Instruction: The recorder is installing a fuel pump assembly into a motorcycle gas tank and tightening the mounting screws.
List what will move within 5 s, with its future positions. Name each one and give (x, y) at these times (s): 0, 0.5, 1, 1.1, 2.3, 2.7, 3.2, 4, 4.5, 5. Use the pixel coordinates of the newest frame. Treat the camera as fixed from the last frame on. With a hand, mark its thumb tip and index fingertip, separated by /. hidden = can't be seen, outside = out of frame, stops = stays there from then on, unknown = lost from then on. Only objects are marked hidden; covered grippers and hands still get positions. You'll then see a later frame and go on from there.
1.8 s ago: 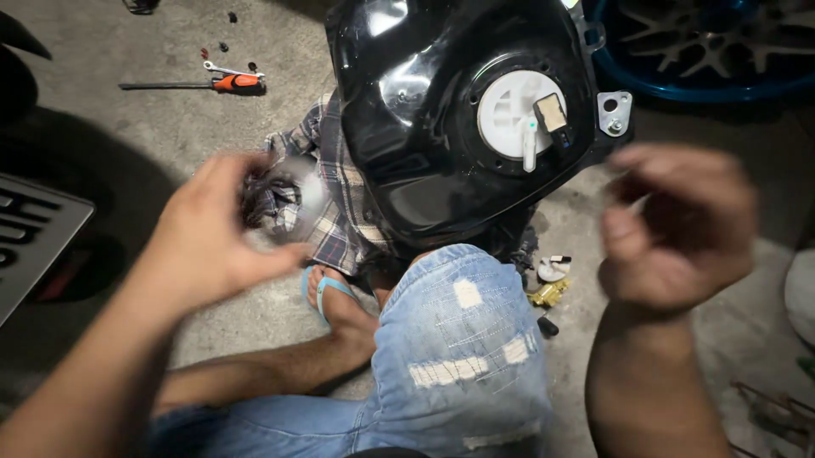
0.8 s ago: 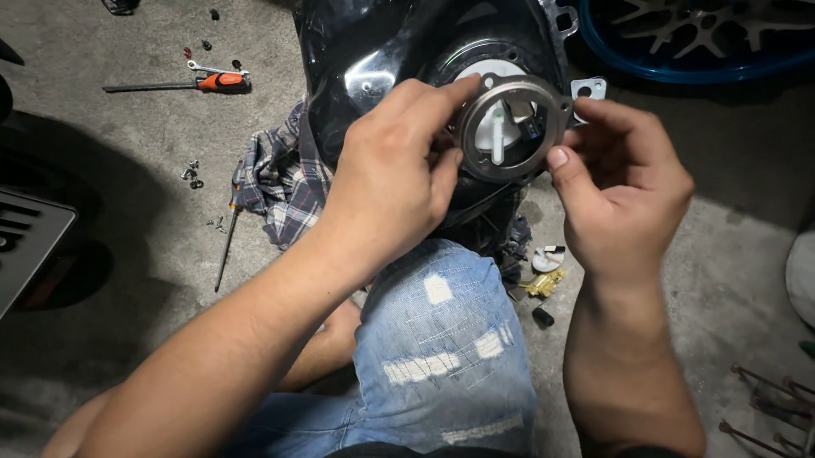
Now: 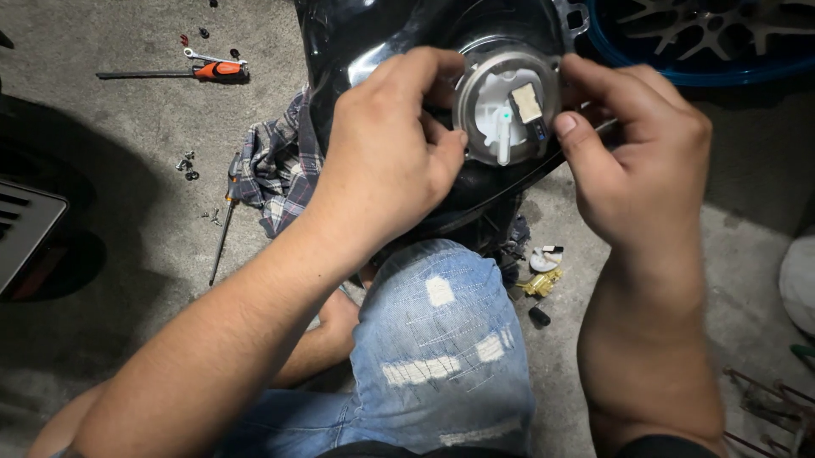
silver metal retaining ring: (508, 107) (499, 108) (489, 109) (491, 108) (502, 110) (493, 106) stops
left hand: (454, 131)/(458, 61) (451, 126)/(448, 77) (435, 148)/(430, 105) (438, 144)/(431, 106) (470, 169)/(472, 62) (465, 168)/(462, 74) (446, 161)/(468, 40) (456, 154)/(461, 56) (445, 142)/(468, 48) (456, 157)/(469, 67)
right hand: (573, 121)/(578, 70) (567, 84)/(542, 41) (563, 160)/(603, 91) (541, 180)/(606, 94) (554, 141)/(614, 43) (563, 133)/(640, 44) (553, 151)/(630, 62) (545, 155)/(619, 66) (508, 166)/(622, 77) (494, 168)/(613, 58)

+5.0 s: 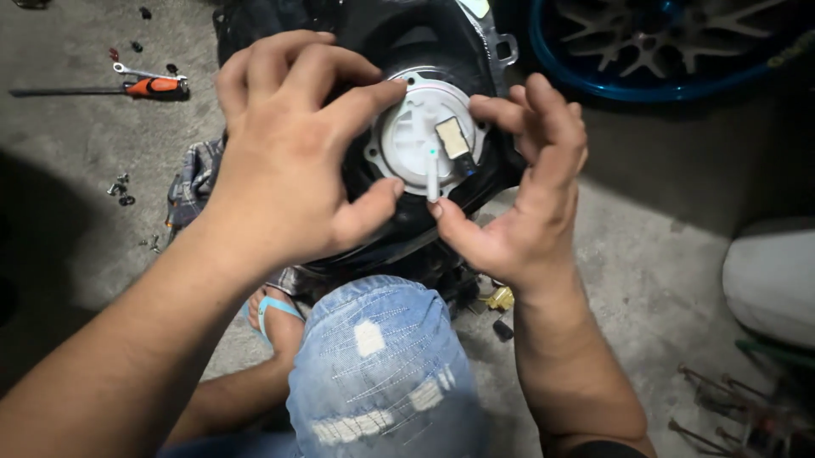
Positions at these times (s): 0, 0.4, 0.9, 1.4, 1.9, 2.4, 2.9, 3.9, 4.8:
silver metal retaining ring: (425, 134) (427, 136) (427, 138) (426, 131) (405, 144) (414, 155) (409, 150) (404, 146) (415, 140)
left hand: (392, 189)/(397, 94) (375, 163)/(392, 102) (365, 170)/(374, 99) (359, 156)/(373, 100) (362, 186)/(396, 90) (353, 189)/(404, 90) (351, 180)/(394, 79) (377, 207)/(347, 112) (392, 204)/(348, 139)
right hand: (438, 196)/(542, 87) (439, 194)/(532, 100) (441, 196)/(538, 98) (437, 191)/(540, 112) (417, 208)/(512, 116) (418, 218)/(518, 125) (424, 211)/(516, 136) (442, 200)/(509, 93) (469, 167)/(515, 88)

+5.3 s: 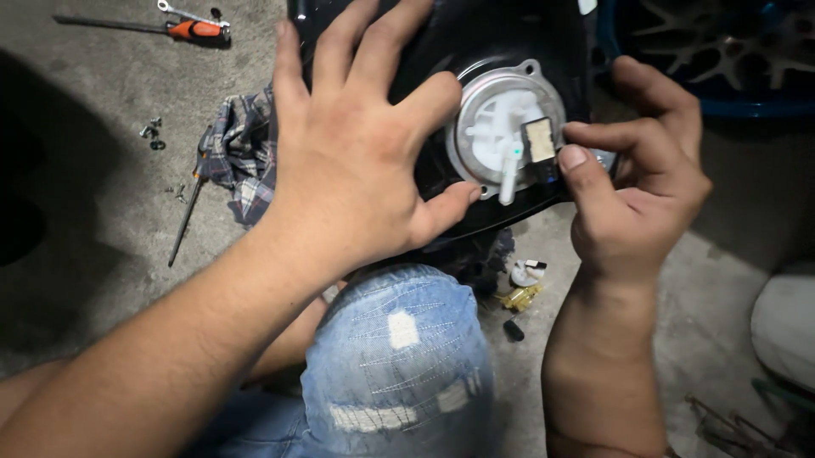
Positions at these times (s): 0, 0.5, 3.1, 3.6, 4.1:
silver metal retaining ring: (508, 130) (499, 132) hidden hidden (473, 143)
left hand: (462, 193)/(444, 112) (464, 198)/(494, 69) (220, 189)/(225, 178) (231, 183)/(238, 181) (194, 130)/(190, 126)

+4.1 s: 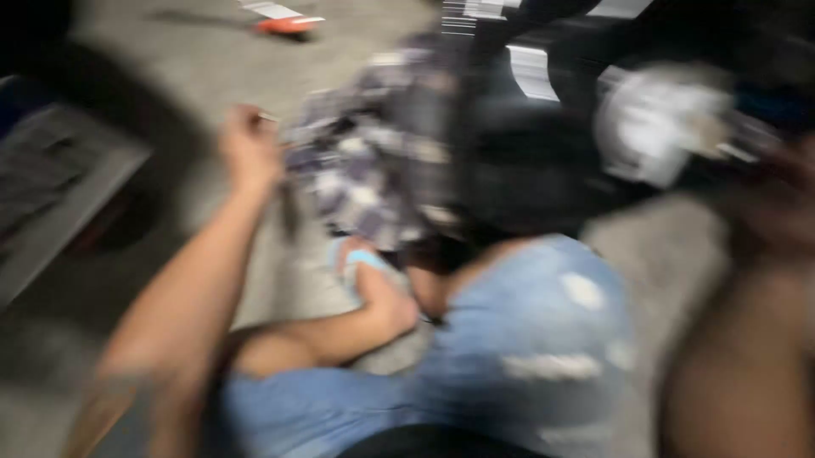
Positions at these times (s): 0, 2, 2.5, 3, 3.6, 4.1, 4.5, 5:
L-shaped hex key: (266, 118) hidden (740, 54) (733, 79) (741, 71) (750, 77) (749, 91) (731, 95)
small silver screw: hidden (739, 69) hidden hidden (698, 98) stops
left hand: (270, 125)/(267, 121) (719, 75)/(732, 51) (701, 71)/(729, 46) (674, 70)/(693, 59) (699, 50)/(713, 36) (745, 68)/(736, 53) (720, 58)/(704, 41) (718, 52)/(703, 28)

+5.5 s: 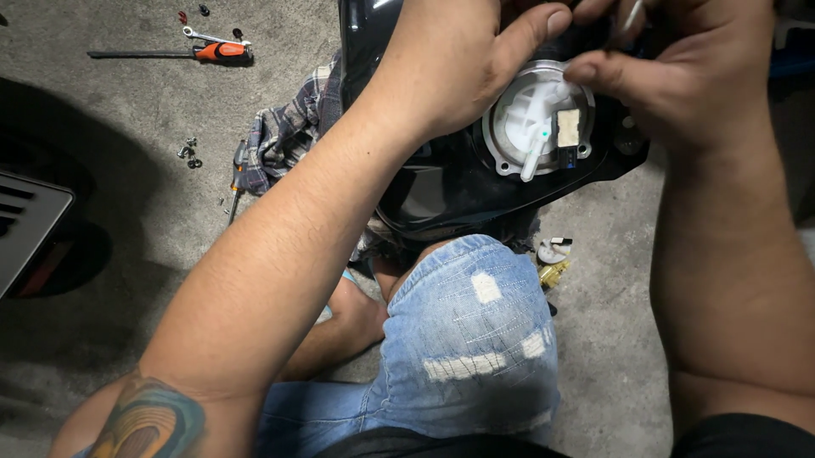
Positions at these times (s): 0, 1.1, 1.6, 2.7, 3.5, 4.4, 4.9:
L-shaped hex key: (614, 38) (595, 44) (593, 56) (624, 30) (632, 37) (547, 126) (512, 125)
small silver screw: hidden (573, 58) (578, 63) (589, 47) (590, 45) (577, 54) (577, 54)
left hand: (560, 14)/outside (561, 5)/outside (561, 13)/outside (460, 154)/(506, 144) (471, 150)/(506, 139) (482, 163)/(495, 145) (483, 153)/(487, 81)
right hand: (577, 70)/(608, 29) (601, 24)/(586, 1) (620, 49)/(640, 36) (653, 35)/(671, 21) (622, 32)/(631, 31) (579, 115)/(598, 104) (527, 103)/(551, 89)

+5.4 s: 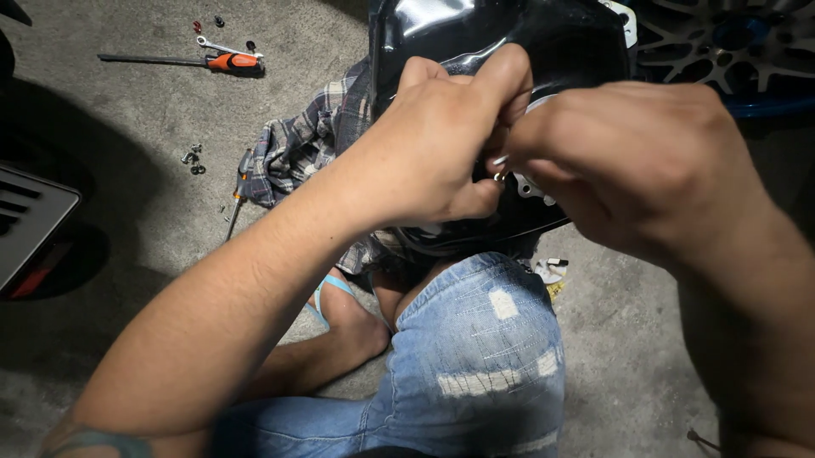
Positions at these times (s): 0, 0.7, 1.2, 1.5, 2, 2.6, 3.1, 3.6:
L-shaped hex key: (502, 164) (506, 166) (486, 163) (516, 157) (546, 170) (540, 191) (546, 185) (537, 187)
small silver screw: (498, 178) (500, 178) (508, 173) (514, 170) (537, 188) (527, 183) stops
left hand: (498, 185)/(512, 108) (495, 185)/(520, 94) (484, 190)/(514, 85) (506, 170)/(507, 83) (489, 181)/(528, 130) (504, 165)/(525, 163) (525, 172)/(529, 141) (530, 185)/(528, 148)
right hand: (516, 153)/(519, 141) (518, 157)/(524, 148) (505, 161)/(502, 144) (521, 155)/(536, 148) (565, 159)/(571, 160) (543, 185)/(563, 185) (543, 188)/(561, 160) (547, 174)/(584, 196)

